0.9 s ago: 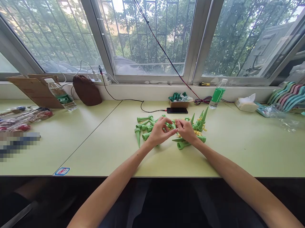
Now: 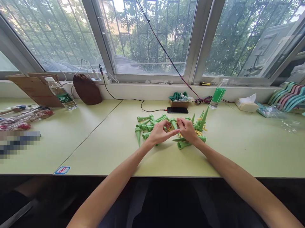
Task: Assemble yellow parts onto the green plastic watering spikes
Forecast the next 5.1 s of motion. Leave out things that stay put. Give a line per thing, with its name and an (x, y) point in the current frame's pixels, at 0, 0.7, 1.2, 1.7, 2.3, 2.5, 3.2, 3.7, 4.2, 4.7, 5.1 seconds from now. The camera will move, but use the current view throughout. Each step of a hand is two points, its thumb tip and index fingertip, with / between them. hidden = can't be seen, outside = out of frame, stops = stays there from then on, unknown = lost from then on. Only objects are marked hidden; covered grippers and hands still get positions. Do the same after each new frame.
left hand: (178, 131)/(171, 128) (177, 133)/(171, 123) (175, 133)/(171, 123) (171, 130)/(172, 122) (169, 119)/(168, 121) (169, 117)/(168, 122) (172, 120)/(168, 121) (175, 127)/(170, 120) (173, 129)/(171, 118) (172, 129)/(175, 122) (172, 128)/(174, 123)

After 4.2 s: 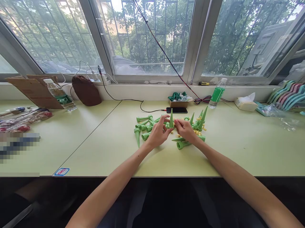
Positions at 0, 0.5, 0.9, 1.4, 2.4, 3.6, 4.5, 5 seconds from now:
left hand: (173, 129)/(171, 118) (172, 129)/(174, 122) (171, 128)/(174, 123) (174, 127)/(170, 129) (174, 126)/(168, 129) (173, 129)/(173, 127) (170, 124)/(172, 124) (172, 130)/(174, 117)

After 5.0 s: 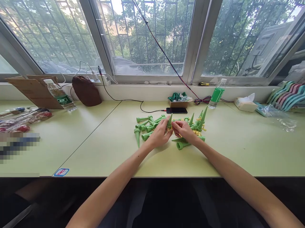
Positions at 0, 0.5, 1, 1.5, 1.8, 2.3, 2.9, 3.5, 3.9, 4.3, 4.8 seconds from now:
green plastic watering spike: (170, 122) (170, 121) (169, 122) (170, 122) (169, 122) (169, 124) (169, 124) (167, 129) (168, 134) stops
small yellow plastic valve: hidden hidden hidden hidden hidden hidden hidden hidden (173, 123) (171, 126) (170, 128)
left hand: (172, 130)/(174, 117) (174, 131)/(172, 113) (175, 132)/(172, 116) (174, 132)/(172, 122) (172, 132)/(172, 125) (170, 134)/(171, 133) (170, 133)/(169, 132) (174, 134)/(171, 125) (176, 138)/(170, 135) (171, 125)/(167, 134) (170, 126)/(168, 132)
right hand: (171, 122)/(177, 129) (171, 123)/(176, 130) (169, 125)/(176, 131) (169, 127)/(175, 132) (168, 127)/(174, 133) (167, 130)/(173, 133) (167, 129)/(173, 133) (174, 120)/(175, 125) (173, 124)/(174, 127) (173, 126)/(173, 129) (171, 131)/(171, 132)

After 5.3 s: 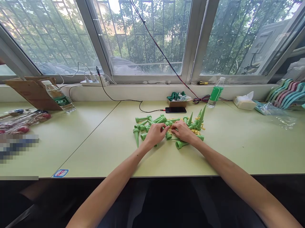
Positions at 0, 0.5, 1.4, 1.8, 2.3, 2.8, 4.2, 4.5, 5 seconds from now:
green plastic watering spike: (168, 135) (168, 135) (168, 135) (168, 135) (168, 135) (166, 131) (162, 118) stops
small yellow plastic valve: (170, 128) (168, 127) (166, 125) (165, 127) (168, 118) (168, 123) (171, 117) (170, 117) (169, 118)
left hand: (169, 127)/(167, 132) (167, 126)/(167, 126) (165, 126)/(165, 130) (162, 127)/(161, 132) (167, 122)/(166, 127) (175, 136)/(168, 134) (165, 122)/(166, 115) (166, 122)/(167, 115) (167, 123)/(168, 116)
right hand: (172, 130)/(172, 132) (170, 127)/(170, 129) (169, 127)/(168, 129) (169, 131)/(167, 134) (170, 118)/(169, 121) (170, 125)/(171, 128) (174, 118)/(170, 118) stops

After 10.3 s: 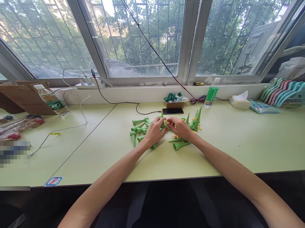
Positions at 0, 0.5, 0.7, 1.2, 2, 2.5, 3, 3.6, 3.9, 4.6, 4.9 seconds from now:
right hand: (168, 124)/(166, 123) (167, 124)/(166, 122) (168, 124)/(167, 124) (168, 124)/(167, 124) (168, 124)/(170, 128) (168, 124)/(168, 126) (167, 124)/(169, 127) (168, 124)/(170, 127) (167, 124)/(169, 126) (168, 124)/(170, 128) (167, 125)/(168, 125)

